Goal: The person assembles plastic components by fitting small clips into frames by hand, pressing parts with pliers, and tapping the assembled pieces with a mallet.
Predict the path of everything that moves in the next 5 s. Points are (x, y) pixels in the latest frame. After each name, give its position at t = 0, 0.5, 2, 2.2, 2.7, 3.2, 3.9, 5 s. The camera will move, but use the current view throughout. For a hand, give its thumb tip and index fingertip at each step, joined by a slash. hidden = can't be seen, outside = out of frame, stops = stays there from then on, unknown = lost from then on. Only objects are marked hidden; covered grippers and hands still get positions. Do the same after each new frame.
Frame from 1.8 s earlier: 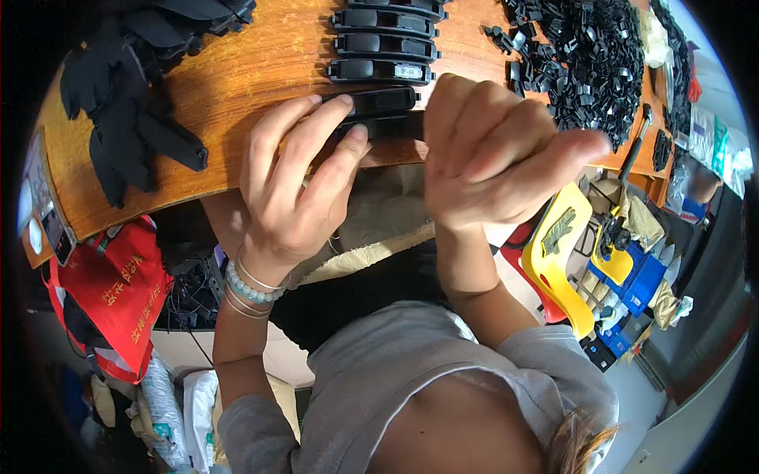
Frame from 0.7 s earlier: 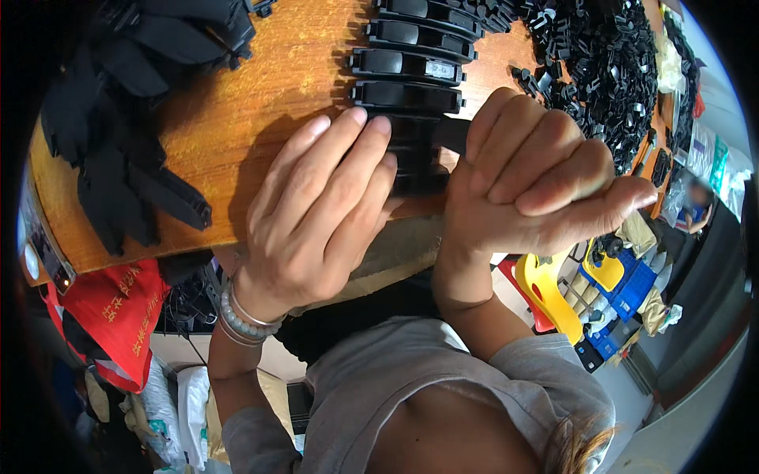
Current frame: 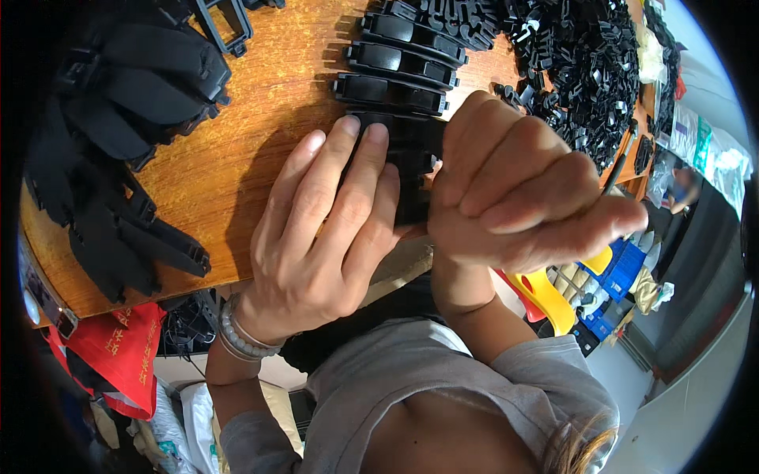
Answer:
row of assembled black plastic frames: (394, 104) (394, 104) (394, 104) (372, 101) (340, 160) (338, 183) stops
black plastic frame: hidden hidden hidden hidden hidden hidden (465, 202) (443, 167)
flat black pressing tool: (435, 137) (445, 102) hidden hidden hidden hidden hidden hidden
left hand: (401, 213)/(373, 175) (417, 223)/(395, 135) (447, 217)/(413, 69) (408, 311)/(371, 242) (300, 235)/(272, 171) (247, 193)/(224, 166) (422, 193)/(423, 141) (421, 134)/(450, 152)
right hand: (647, 234)/(490, 232) (650, 154)/(517, 178) outside (479, 13)/(444, 7) (381, 146)/(373, 122) (453, 227)/(454, 216) (538, 158)/(534, 146) (531, 109)/(545, 91)

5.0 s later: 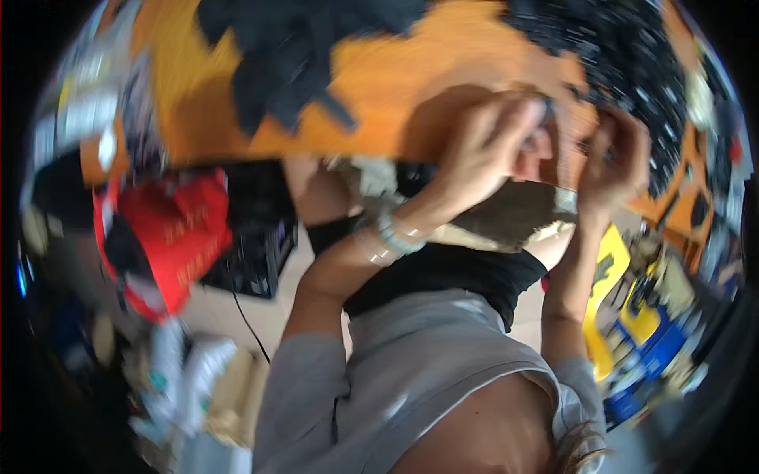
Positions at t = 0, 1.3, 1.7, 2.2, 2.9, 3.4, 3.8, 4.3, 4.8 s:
black plastic frame: (542, 113) (502, 124) (523, 133) (547, 121) (584, 119) (554, 117) stops
small black clip: hidden (550, 135) (546, 117) hidden hidden hidden hidden hidden hidden
left hand: (529, 99)/(544, 126) (493, 93)/(528, 124) (509, 106)/(535, 119) (551, 111)/(554, 134) (580, 144)/(581, 121) (185, 21)/outside (272, 53)/(215, 19) (353, 31)/outside (353, 89)/(351, 65)
right hand: (600, 116)/(609, 103) (554, 148)/(565, 136) (544, 130)/(560, 122) (562, 129)/(563, 102) (582, 139)/(607, 113) (553, 120)/(566, 98) (434, 143)/(434, 111) (382, 131)/(378, 89) (618, 138)/(627, 129)

